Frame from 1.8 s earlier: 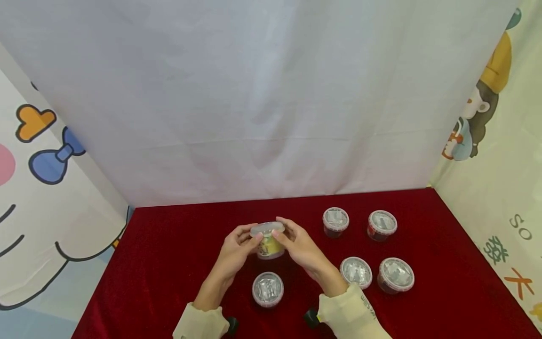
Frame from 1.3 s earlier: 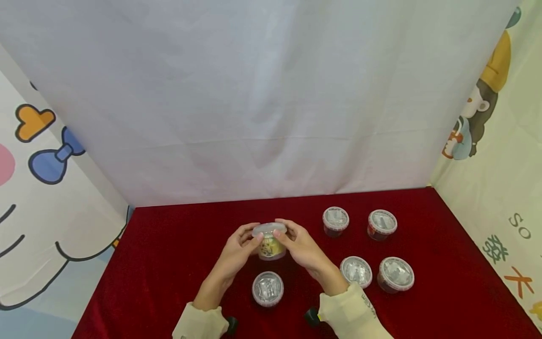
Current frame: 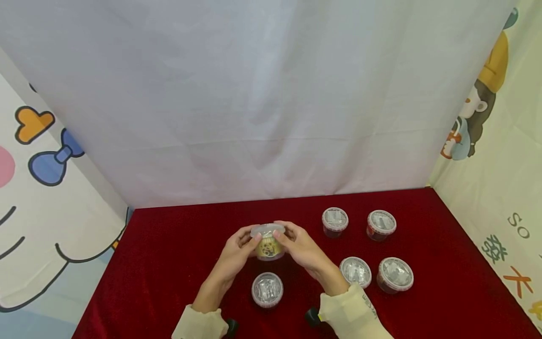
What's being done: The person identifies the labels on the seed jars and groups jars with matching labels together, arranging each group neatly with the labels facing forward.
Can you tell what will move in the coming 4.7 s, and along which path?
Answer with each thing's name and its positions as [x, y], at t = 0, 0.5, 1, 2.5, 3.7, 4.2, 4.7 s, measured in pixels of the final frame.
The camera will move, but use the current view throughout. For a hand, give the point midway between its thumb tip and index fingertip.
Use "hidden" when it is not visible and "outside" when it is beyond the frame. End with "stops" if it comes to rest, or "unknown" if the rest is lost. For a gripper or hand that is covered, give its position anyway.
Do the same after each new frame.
seed jar with yellow label: [268, 242] [266, 241] [255, 238] [202, 234] [188, 232] stops
left hand: [259, 227] [256, 226] [245, 223] [195, 221] [183, 221] [184, 223] [186, 226]
right hand: [271, 223] [267, 223] [257, 219] [207, 218] [194, 219] [195, 221] [196, 224]

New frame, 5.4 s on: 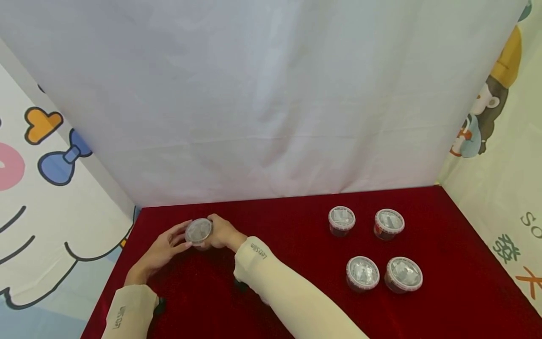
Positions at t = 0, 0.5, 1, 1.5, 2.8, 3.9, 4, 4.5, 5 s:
seed jar with purple label: [274, 294] [274, 294] [274, 294] [274, 294] [274, 294] [274, 294] [278, 291] [278, 289] [281, 275]
left hand: [194, 228] [190, 225] [193, 214] [213, 213] [253, 252] [268, 274] [268, 276] [270, 280] [273, 263]
right hand: [206, 228] [209, 219] [222, 205] [241, 203] [268, 237] [274, 274] [274, 276] [273, 281] [276, 263]

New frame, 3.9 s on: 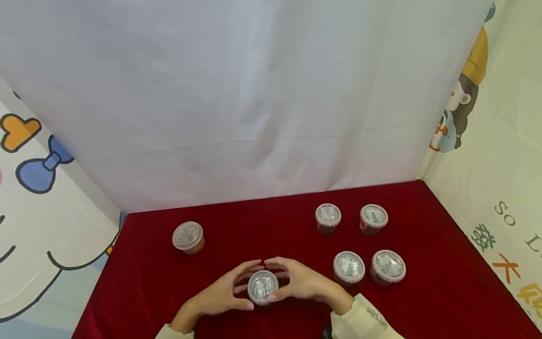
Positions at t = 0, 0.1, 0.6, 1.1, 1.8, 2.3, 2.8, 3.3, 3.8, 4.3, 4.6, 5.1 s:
seed jar with purple label: [263, 287] [263, 287] [263, 286] [265, 271] [271, 257] [271, 256] stops
left hand: [257, 273] [258, 275] [260, 279] [262, 262] [263, 247] [263, 244] stops
right hand: [264, 273] [264, 275] [263, 280] [264, 262] [271, 245] [271, 241] [270, 241] [271, 241] stops

